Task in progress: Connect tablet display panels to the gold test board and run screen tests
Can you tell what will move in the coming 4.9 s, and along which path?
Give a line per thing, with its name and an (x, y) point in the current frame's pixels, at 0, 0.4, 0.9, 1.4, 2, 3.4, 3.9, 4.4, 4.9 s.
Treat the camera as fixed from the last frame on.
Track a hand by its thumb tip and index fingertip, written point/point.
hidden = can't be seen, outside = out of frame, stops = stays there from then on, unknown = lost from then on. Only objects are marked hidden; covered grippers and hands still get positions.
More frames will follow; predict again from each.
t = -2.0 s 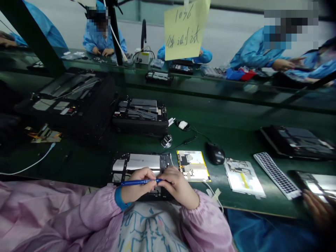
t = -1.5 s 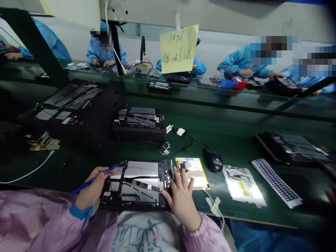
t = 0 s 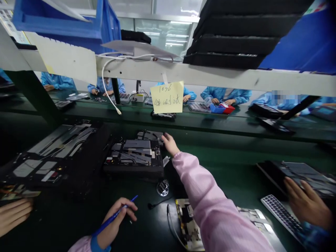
blue pen: (116, 216) (116, 225) (97, 223) (69, 245) (74, 248) outside outside outside outside
tablet display panel: (151, 137) (124, 146) stops
tablet display panel: (133, 153) (133, 154) (132, 165) outside outside outside outside outside outside
left hand: (126, 205)/(132, 207) (129, 214)/(134, 216) (109, 207)/(114, 207) (87, 229)/(87, 223) (93, 233)/(90, 230) (92, 234)/(85, 238) (87, 239)/(73, 250) outside outside
right hand: (161, 136)/(162, 135) (148, 148)/(153, 143) (157, 152)/(162, 143) (162, 229)/(167, 213) outside/(143, 238) outside outside outside (197, 242)/(171, 230)

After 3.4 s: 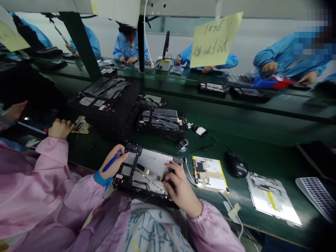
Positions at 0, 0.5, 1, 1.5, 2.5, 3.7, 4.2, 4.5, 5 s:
blue pen: (112, 161) (112, 159) (114, 173) (109, 188) (144, 156) (194, 165) (191, 167) stops
tablet display panel: (148, 172) (153, 165) (157, 170) (166, 185) (158, 173) (166, 181) stops
gold test board with yellow edges: (209, 174) (209, 174) (209, 174) (209, 174) (209, 174) (214, 170) (208, 167) stops
white cable: (189, 175) (189, 175) (189, 175) (189, 175) (189, 175) (235, 169) (239, 172) (218, 168) (218, 168)
left hand: (127, 154)/(122, 155) (128, 148)/(120, 153) (129, 160)/(120, 168) (128, 177)/(128, 169) (153, 158)/(148, 151) (202, 164)/(200, 162) (193, 167)/(193, 165) stops
right hand: (167, 180)/(165, 182) (184, 188)/(168, 183) (171, 191)/(158, 175) (211, 168)/(187, 161) (187, 171)/(187, 161) (226, 174)/(229, 172) (204, 174)/(202, 169) (196, 175)/(194, 166) (195, 175)/(194, 166)

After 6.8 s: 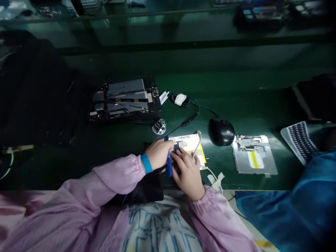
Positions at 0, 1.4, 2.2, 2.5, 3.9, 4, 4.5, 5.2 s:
blue pen: (169, 158) (168, 184) (169, 167) (170, 167) (168, 167) stops
white cable: (197, 148) (197, 148) (197, 148) (197, 148) (223, 130) (220, 130) (223, 155) (222, 155)
strip of beige tape: (218, 181) (218, 181) (218, 181) (218, 181) (218, 181) (219, 181) (224, 179) (255, 183)
left hand: (168, 154)/(169, 155) (184, 172)/(176, 172) (171, 158)/(171, 161) (171, 158)/(172, 162) (171, 158)/(168, 161) stops
right hand: (171, 165)/(170, 154) (193, 169)/(188, 163) (187, 165)/(181, 158) (183, 167)/(176, 158) (218, 150)/(204, 143) (218, 150)/(202, 142) (221, 179)/(228, 181) (253, 180)/(251, 184)

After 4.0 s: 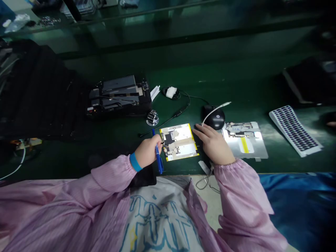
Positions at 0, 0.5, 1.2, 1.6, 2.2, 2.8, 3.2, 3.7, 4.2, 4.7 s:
white cable: (207, 118) (209, 141) stops
strip of beige tape: (210, 166) (213, 164) (240, 164) (219, 165) (222, 166) (221, 169) stops
right hand: (206, 138)/(192, 131) (209, 163)/(216, 165) (237, 161)/(236, 166) (215, 164)/(214, 168) (219, 170)/(216, 168) (175, 156)/(170, 149) (173, 156)/(168, 147) (173, 156)/(169, 147) (171, 157)/(167, 147) (169, 157)/(168, 146)

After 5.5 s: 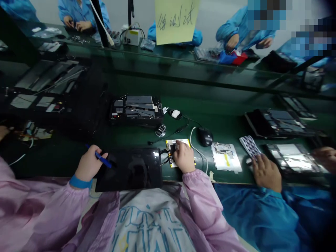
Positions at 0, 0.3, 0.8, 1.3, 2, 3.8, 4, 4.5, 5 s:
blue pen: (101, 158) (100, 157) (94, 162) (96, 164) (99, 165) (94, 166) stops
tablet display panel: (130, 169) (130, 168) (131, 171) (132, 173) (135, 172) (138, 171) (137, 171) (136, 169) (137, 171)
right hand: (177, 150)/(176, 142) (175, 150)/(175, 141) (138, 189)/(146, 165) (131, 188)/(134, 167) (126, 194)/(119, 188) unknown

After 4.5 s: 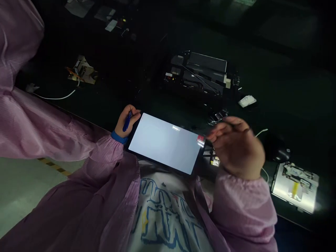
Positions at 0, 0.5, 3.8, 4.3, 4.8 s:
right hand: (242, 130)/(225, 124) (266, 106)/(245, 105) (194, 167)/(203, 143) (191, 168)/(206, 143) (171, 170)/(166, 160)

